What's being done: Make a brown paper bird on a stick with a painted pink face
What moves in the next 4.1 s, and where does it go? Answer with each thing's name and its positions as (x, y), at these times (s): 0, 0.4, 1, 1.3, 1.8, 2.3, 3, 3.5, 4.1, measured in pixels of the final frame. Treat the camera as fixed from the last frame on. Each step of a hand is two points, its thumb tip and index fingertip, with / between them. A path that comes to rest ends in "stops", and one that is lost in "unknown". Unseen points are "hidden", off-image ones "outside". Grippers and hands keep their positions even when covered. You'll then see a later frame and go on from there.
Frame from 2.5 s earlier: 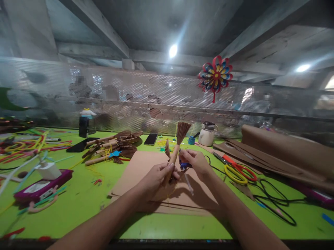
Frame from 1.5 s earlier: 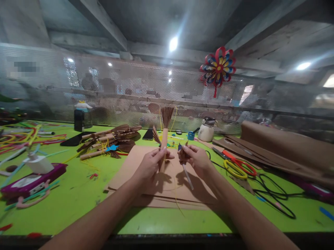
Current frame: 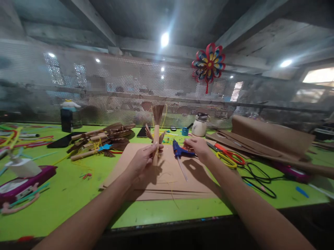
blue hot glue gun: (180, 151) (177, 149) (194, 132) (188, 136) (185, 138) stops
right hand: (184, 139)/(183, 145) (183, 156)/(180, 152) (195, 133)/(189, 137) (190, 137)/(183, 144) (185, 140)/(181, 148) (186, 139)/(185, 151) stops

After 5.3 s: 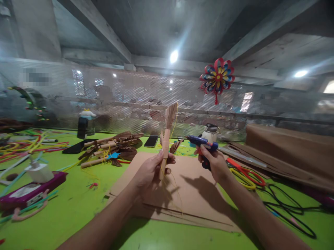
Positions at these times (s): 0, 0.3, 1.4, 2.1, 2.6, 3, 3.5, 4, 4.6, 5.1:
brown paper bird craft with pleated wings and tail: (166, 141) (167, 142) (173, 144) (174, 146) (173, 145) (172, 144) (172, 143) (177, 148) stops
blue hot glue gun: (204, 145) (193, 153) (183, 170) stops
left hand: (166, 151)/(174, 157) (168, 153)/(174, 156) (170, 156)/(179, 158) (172, 157)/(179, 159) (171, 157)/(178, 160) (171, 157)/(177, 159) (171, 156)/(177, 161) (175, 161)/(179, 166) stops
right hand: (202, 147)/(197, 152) (190, 156)/(190, 155) (176, 156)/(174, 155) (181, 156)/(180, 156) (186, 153)/(186, 151) (186, 152)/(185, 151) (186, 152)/(184, 155) stops

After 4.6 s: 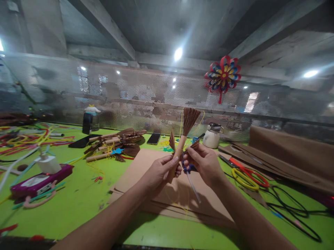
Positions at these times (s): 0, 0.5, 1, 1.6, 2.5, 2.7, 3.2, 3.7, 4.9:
right hand: (189, 150)/(187, 152) (189, 150)/(187, 152) (188, 149)/(187, 151) (188, 150)/(187, 152) (188, 150)/(187, 153) (188, 150)/(187, 152) (187, 151)/(184, 151) (182, 155)/(180, 156) (182, 160)/(176, 161)

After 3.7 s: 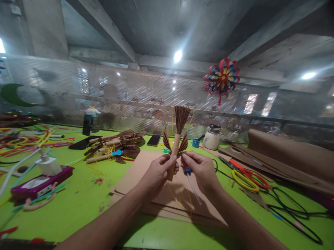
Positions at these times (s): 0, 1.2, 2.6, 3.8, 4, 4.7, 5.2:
right hand: (183, 156)/(181, 158) (182, 161)/(177, 163) (183, 161)/(177, 158) (180, 164)/(174, 163) (179, 164)/(173, 164) (177, 165)/(172, 159) (193, 154)/(191, 139)

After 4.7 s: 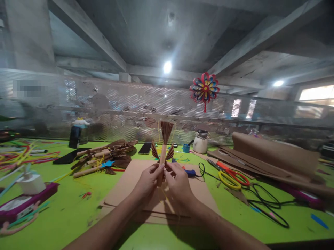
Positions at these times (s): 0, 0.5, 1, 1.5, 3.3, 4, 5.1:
blue hot glue gun: (189, 172) (189, 172) (189, 172) (189, 172) (184, 162) (186, 162) (184, 163)
left hand: (165, 165)/(167, 167) (167, 166)/(169, 169) (168, 167)/(171, 169) (169, 167)/(171, 169) (161, 162)/(158, 167) (161, 165)/(165, 166) (163, 164)/(166, 169)
right hand: (166, 172)/(161, 167) (180, 160)/(177, 146) (175, 162)/(173, 158) (172, 164)/(172, 161) (185, 167)/(184, 164) (188, 165)/(183, 172) (187, 167)/(184, 175)

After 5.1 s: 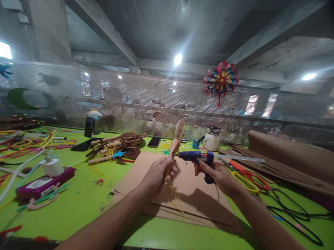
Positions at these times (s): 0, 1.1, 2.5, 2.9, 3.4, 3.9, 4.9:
brown paper bird craft with pleated wings and tail: (174, 148) (173, 147) (166, 145) (172, 145) (177, 149) (172, 147) (174, 148)
blue hot glue gun: (199, 159) (199, 158) hidden (190, 170) stops
left hand: (174, 158)/(176, 163) (174, 158)/(176, 162) (165, 156)/(170, 157) (174, 159)/(174, 162) (179, 163)/(177, 166) (177, 161)/(174, 163) (178, 163)/(172, 164)

